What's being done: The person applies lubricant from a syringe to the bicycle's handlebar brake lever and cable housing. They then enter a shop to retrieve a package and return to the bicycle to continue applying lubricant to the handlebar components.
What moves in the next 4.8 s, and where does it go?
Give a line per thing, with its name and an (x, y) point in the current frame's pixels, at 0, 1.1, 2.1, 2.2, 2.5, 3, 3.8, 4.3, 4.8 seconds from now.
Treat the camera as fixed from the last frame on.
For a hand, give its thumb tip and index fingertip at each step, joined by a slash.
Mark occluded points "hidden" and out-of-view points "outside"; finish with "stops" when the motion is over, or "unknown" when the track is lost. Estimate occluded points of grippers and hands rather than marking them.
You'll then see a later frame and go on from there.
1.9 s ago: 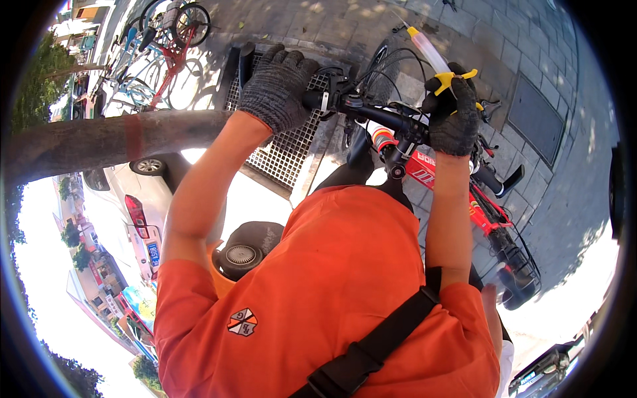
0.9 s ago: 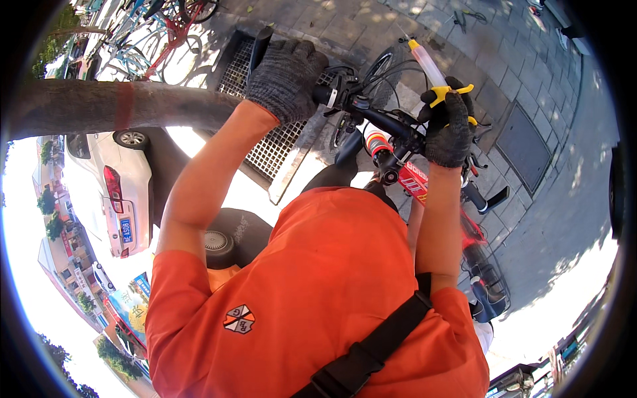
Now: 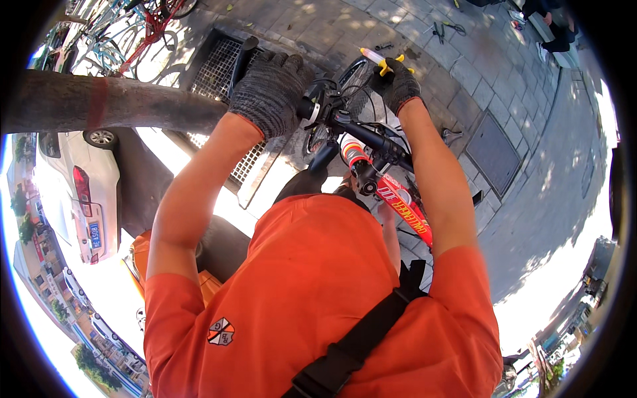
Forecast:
red and white mountain bicycle: (391, 195) (389, 192) (381, 201) (376, 210) (360, 224) (348, 235) (360, 229) (362, 231) (358, 237)
syringe with yellow plunger: (379, 61) (446, 50) (426, 81) (399, 74) (345, 84) (285, 120) (269, 135) (264, 137) (263, 144)
left hand: (295, 104)/(308, 70) (294, 104)/(308, 79) (276, 143)/(261, 113) (271, 168)/(251, 146) (265, 202)/(250, 189) (276, 227)/(257, 218) (312, 240)/(297, 238) (314, 245)/(293, 238) (313, 245)/(284, 242)
right hand: (389, 57)/(384, 61) (458, 65)/(445, 59) (428, 99)/(431, 85) (401, 96)/(406, 79) (351, 107)/(356, 89) (298, 131)/(296, 114) (283, 151)/(279, 129) (281, 149)/(274, 131) (279, 153)/(271, 135)

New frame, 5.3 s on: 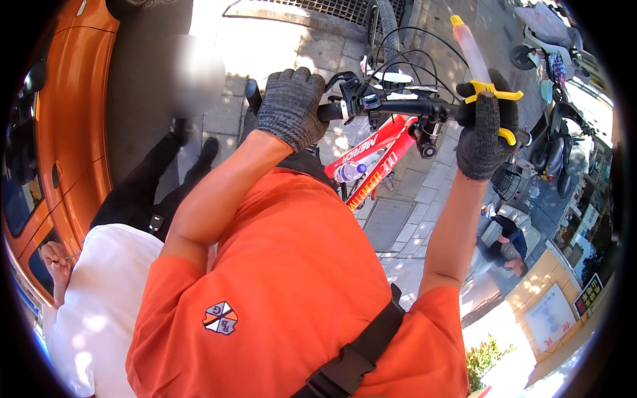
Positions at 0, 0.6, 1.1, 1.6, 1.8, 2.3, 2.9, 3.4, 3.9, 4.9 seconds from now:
syringe with yellow plunger: (476, 66) (417, 137) (405, 124) (384, 105) (383, 105) (383, 106) (382, 109) (385, 107) (385, 110) (389, 114)
left hand: (320, 112)/(317, 89) (324, 110)/(320, 88) (324, 109)/(320, 87) (325, 111)/(322, 84) (324, 109)/(324, 83) (326, 110)/(324, 83) (325, 109)/(324, 82) (332, 103)/(325, 75) stops
right hand: (485, 93)/(488, 72) (430, 161)/(434, 132) (413, 141)/(420, 110) (383, 118)/(395, 89) (383, 117)/(393, 86) (376, 115)/(397, 93) (380, 119)/(392, 92) (381, 119)/(394, 92) (384, 124)/(397, 93) (392, 129)/(403, 97)

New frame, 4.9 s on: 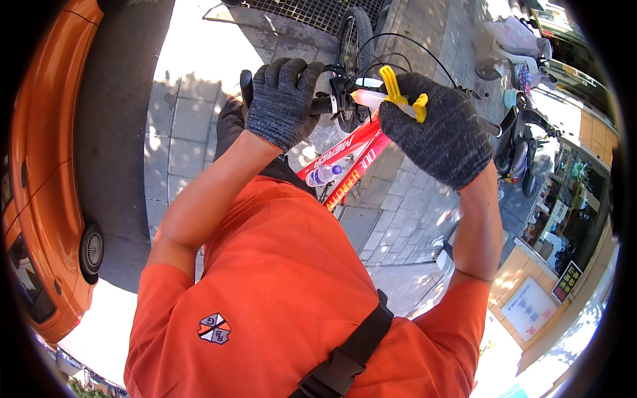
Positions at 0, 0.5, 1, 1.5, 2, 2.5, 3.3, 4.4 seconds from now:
red and white mountain bicycle: (368, 158) (369, 158) (368, 158) (368, 158) (368, 158) (377, 154) (385, 159) (375, 158)
syringe with yellow plunger: (382, 100) (382, 100) (380, 100) (381, 101) (402, 114) (469, 116) (502, 114) (509, 80)
left hand: (318, 101)/(315, 74) (308, 106)/(306, 82) (309, 105)/(306, 81) (309, 104)/(307, 81) (310, 104)/(306, 79) (305, 106)/(298, 77) (300, 103)/(296, 75) (309, 110)/(309, 79)
right hand: (386, 113)/(393, 87) (384, 111)/(392, 87) (379, 109)/(390, 87) (382, 111)/(389, 87) (413, 123)/(412, 105) (471, 146)/(474, 126) (496, 134)/(502, 126) (508, 96)/(509, 92)

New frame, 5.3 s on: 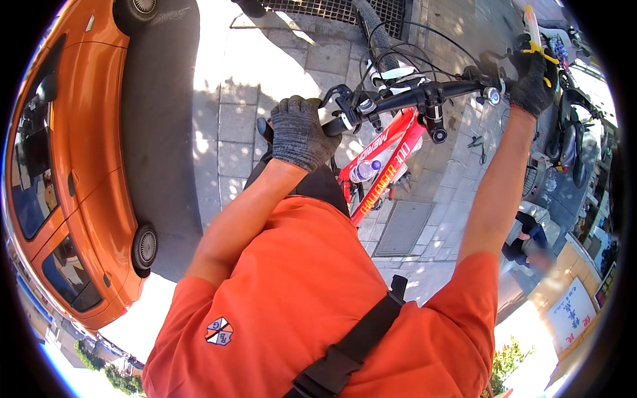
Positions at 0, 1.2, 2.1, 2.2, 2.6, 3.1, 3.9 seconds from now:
syringe with yellow plunger: (535, 36) (529, 27) (529, 27) (529, 29) (529, 28) (530, 29) (549, 72)
right hand: (537, 55)/(537, 50) (533, 47)/(534, 40) (533, 48)/(533, 41) (533, 48)/(533, 42) (534, 49)/(534, 43) (534, 50)/(532, 43) (544, 101)/(538, 82)

